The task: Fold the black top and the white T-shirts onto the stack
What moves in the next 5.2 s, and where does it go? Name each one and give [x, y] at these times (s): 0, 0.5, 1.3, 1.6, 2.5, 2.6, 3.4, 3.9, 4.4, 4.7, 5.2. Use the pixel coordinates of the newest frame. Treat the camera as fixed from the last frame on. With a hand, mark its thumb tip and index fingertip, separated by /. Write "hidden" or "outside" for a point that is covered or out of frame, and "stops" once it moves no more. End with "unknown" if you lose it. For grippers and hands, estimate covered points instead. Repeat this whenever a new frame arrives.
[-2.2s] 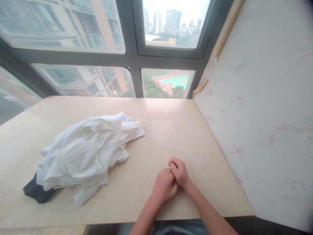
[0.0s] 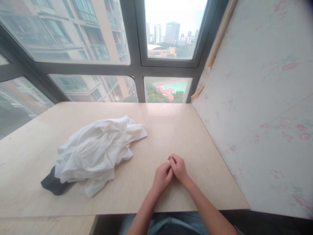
white T-shirt with small chest logo: [93, 152] [93, 152] [93, 152] [93, 152] [99, 150] [101, 152] [137, 163] [132, 162] [132, 162] [133, 160] [136, 159]
left hand: [172, 169]/[174, 172] [171, 169]/[174, 172] [172, 169]/[174, 172] [172, 170]/[174, 174] [102, 149]/[93, 145] [101, 147]/[96, 144] [177, 184]/[180, 173] [150, 181]/[151, 171] [154, 188]/[157, 181] [143, 174]/[144, 173] [139, 169]/[140, 164]
right hand: [171, 160]/[169, 163] [172, 160]/[169, 163] [172, 160]/[169, 162] [172, 160]/[169, 163] [169, 161]/[165, 163] [169, 161]/[165, 163] [186, 173]/[183, 168] [175, 171]/[175, 161] [181, 173]/[175, 164] [187, 169]/[181, 166] [190, 163]/[188, 171]

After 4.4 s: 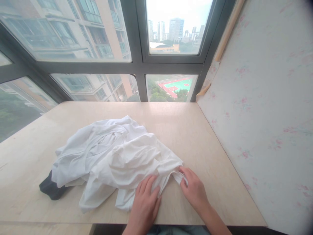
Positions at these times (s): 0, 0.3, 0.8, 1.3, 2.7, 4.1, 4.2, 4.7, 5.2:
white T-shirt with small chest logo: [133, 164] [134, 163] [136, 162] [140, 169] [149, 165] [150, 173] [151, 173] [148, 174] [164, 180]
left hand: [156, 195]/[159, 187] [143, 180]/[145, 178] [138, 175]/[140, 170] [151, 201]/[145, 181] [156, 190]/[159, 176] [194, 227]/[205, 219] [189, 205]/[199, 202] [176, 156]/[183, 148] [192, 145]/[197, 146]
right hand: [185, 179]/[179, 169] [191, 174]/[185, 171] [196, 169]/[193, 178] [201, 198]/[194, 187] [213, 154]/[210, 152] [197, 174]/[199, 165] [197, 185]/[201, 172] [188, 183]/[186, 179] [198, 191]/[197, 180]

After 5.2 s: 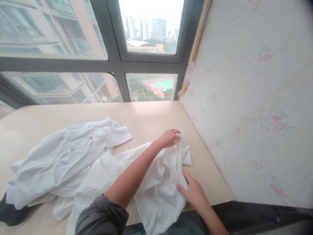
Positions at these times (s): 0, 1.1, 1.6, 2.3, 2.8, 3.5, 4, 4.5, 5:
white T-shirt with small chest logo: [149, 180] hidden hidden [151, 153] [151, 157] [152, 157] [152, 160] stops

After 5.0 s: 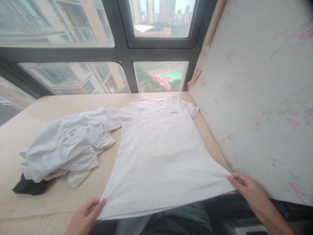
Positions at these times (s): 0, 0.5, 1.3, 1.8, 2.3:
left hand: [107, 200]/[105, 202] [112, 202]/[108, 200] [117, 144]/[117, 139] [115, 122]/[111, 121] [120, 125]/[120, 127]
right hand: [227, 177]/[223, 178] [224, 183]/[223, 183] [193, 147]/[192, 147] [168, 137]/[167, 133] [129, 113]/[127, 109]

